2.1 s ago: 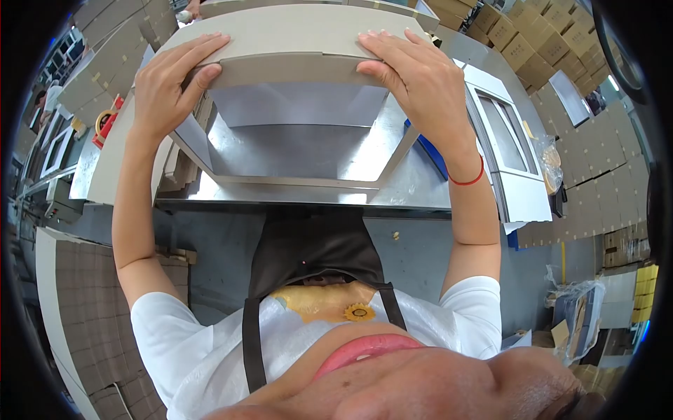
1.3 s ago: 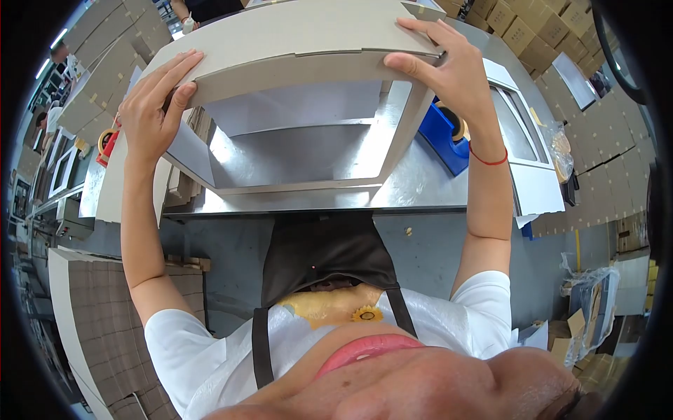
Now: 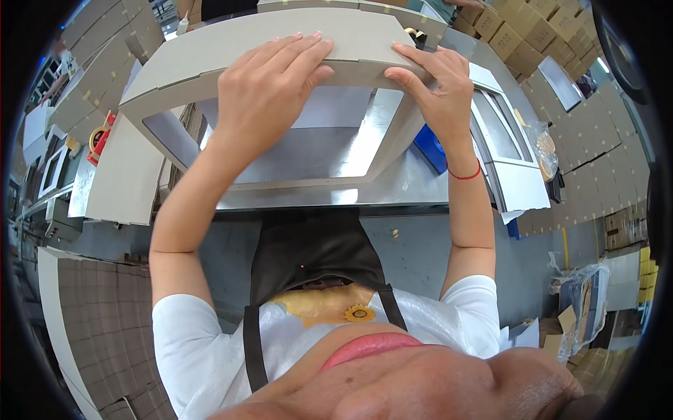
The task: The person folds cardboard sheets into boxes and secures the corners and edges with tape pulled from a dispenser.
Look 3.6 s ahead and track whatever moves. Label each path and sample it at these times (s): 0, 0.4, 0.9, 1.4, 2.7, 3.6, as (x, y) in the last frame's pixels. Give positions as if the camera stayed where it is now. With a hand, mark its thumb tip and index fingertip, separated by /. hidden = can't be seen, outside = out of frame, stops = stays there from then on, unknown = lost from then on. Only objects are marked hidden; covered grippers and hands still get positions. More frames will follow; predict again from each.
grey cardboard box with window: (289, 100) (301, 95) (298, 95) (300, 94) (288, 107) (302, 121)
right hand: (388, 78)/(404, 52) (442, 30)/(450, 18) (414, 14)/(384, 21) (410, 19)/(377, 16) (415, 37)/(386, 42) (473, 130)/(470, 134)

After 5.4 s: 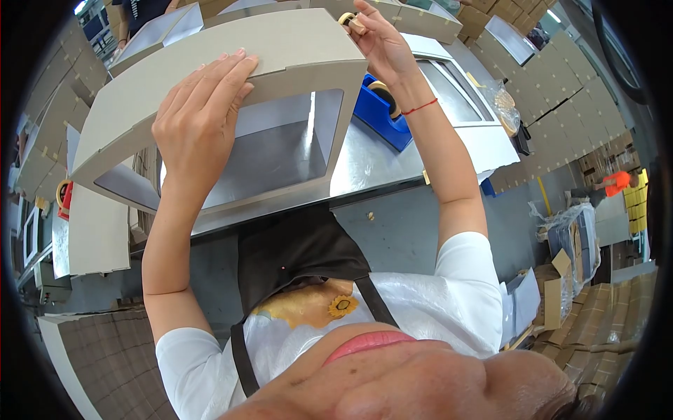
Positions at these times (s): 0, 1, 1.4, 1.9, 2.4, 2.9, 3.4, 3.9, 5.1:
grey cardboard box with window: (240, 115) (236, 118) (237, 116) (238, 114) (231, 125) (239, 126) (245, 132) (223, 136) (219, 141)
strip of masking tape: (352, 21) (335, 24) (339, 27) (339, 27) hidden hidden hidden hidden hidden
strip of masking tape: hidden hidden hidden hidden hidden (414, 105) (415, 117) (316, 89) (263, 71)
left hand: (246, 81)/(252, 59) (245, 83)/(250, 62) (248, 83)/(253, 60) (245, 82)/(251, 61) (233, 83)/(246, 62) (240, 80)/(250, 59) (240, 79)/(255, 57) (241, 82)/(246, 51) (239, 79)/(235, 46)
right hand: (365, 16)/(355, 1) (338, 23)/(332, 21) (348, 48)/(338, 54) (354, 32)/(348, 75) (416, 115)/(420, 117) (425, 107)/(424, 112) (423, 131)/(424, 121) (325, 92)/(348, 77) (287, 71)/(273, 65)

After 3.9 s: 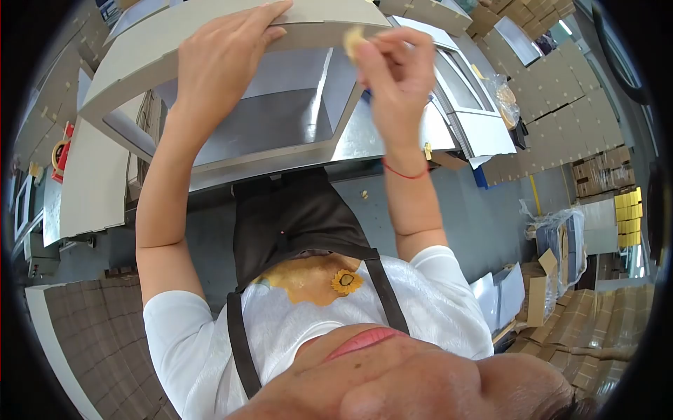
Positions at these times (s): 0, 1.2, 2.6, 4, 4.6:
grey cardboard box with window: (258, 73) (250, 79) (228, 81) (266, 52) (263, 50)
strip of masking tape: (353, 42) (300, 23) (326, 7) stops
left hand: (284, 26)/(294, 2) (283, 24)/outside (89, 57)/(111, 43) (137, 27)/(163, 18) (139, 24)/(164, 16)
right hand: (362, 45)/(383, 36) (324, 27)/(316, 18) (385, 29)/(358, 27) (199, 14)/(193, 16) (202, 14)/(192, 15)

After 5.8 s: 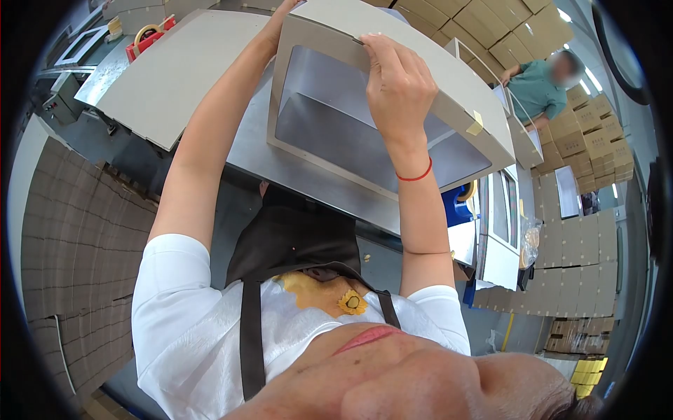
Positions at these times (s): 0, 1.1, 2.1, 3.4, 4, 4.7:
grey cardboard box with window: (384, 107) (377, 105) (392, 101) (381, 90) (395, 99) (375, 102)
left hand: outside outside outside outside outside outside/(336, 1)
right hand: (379, 53)/(371, 42) (371, 48)/(368, 44) (391, 64)/(399, 43) (408, 65)/(412, 48) (396, 68)/(418, 47) (474, 208)/(474, 212)

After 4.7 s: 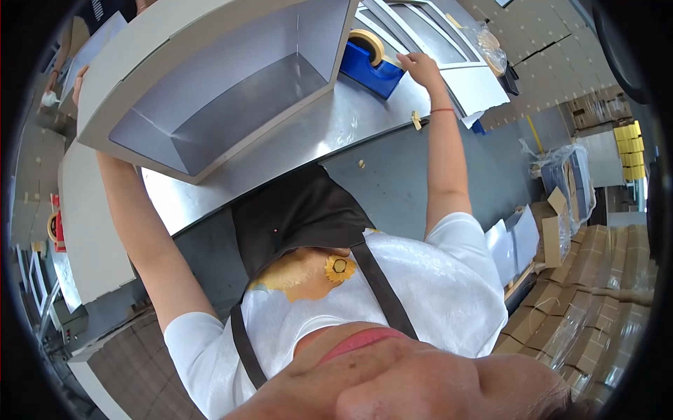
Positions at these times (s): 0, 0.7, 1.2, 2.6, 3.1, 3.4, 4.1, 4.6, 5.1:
grey cardboard box with window: (216, 68) (213, 75) (222, 68) (186, 72) (177, 86) (169, 77) (168, 75) (195, 64) (228, 72)
strip of masking tape: (391, 61) (400, 66) hidden (94, 85) (91, 96) (93, 82) (81, 97) stops
left hand: (93, 68)/(102, 58) (97, 76)/(103, 66) (86, 94)/(90, 82) (80, 76)/(94, 56) (76, 78)/(99, 50) (87, 92)/(98, 52) (48, 97)/(62, 57) (143, 80)/(129, 40) (133, 75)/(128, 39)
right hand: (399, 59)/(403, 62) (412, 75)/(412, 76) (419, 68)/(422, 58) (74, 100)/(70, 78) (85, 111)/(83, 79) (76, 98)/(83, 72) outside (413, 75)/(415, 83) (405, 58)/(403, 64)

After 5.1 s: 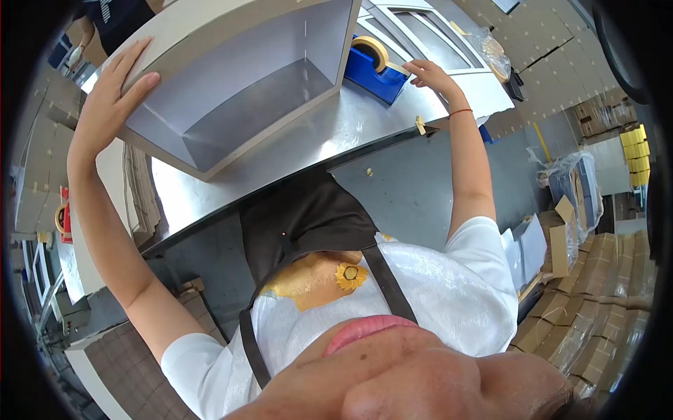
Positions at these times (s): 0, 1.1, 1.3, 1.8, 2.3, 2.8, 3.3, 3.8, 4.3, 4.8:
grey cardboard box with window: (237, 73) (245, 66) (240, 61) (208, 85) (196, 87) (202, 79) (201, 68) (198, 53) (239, 126) (229, 124)
strip of masking tape: (397, 68) (415, 74) (387, 66) (171, 62) (162, 66) (178, 48) (178, 48) (178, 48) hidden hidden
left hand: (149, 73)/(145, 39) (149, 74)/(144, 41) (145, 76)/(146, 38) (159, 74)/(153, 36) (159, 74)/(145, 40) (159, 70)/(142, 46) (83, 64)/(88, 48) (66, 112)/(105, 80) (153, 177)/(152, 153) (152, 148)/(151, 130)
right hand: (409, 64)/(407, 70) (417, 82)/(413, 73) (422, 69)/(423, 58) (172, 52)/(121, 60) (161, 48)/(122, 42) (158, 29)/(155, 18) outside outside (398, 96)/(369, 81) (148, 87)/(148, 67)

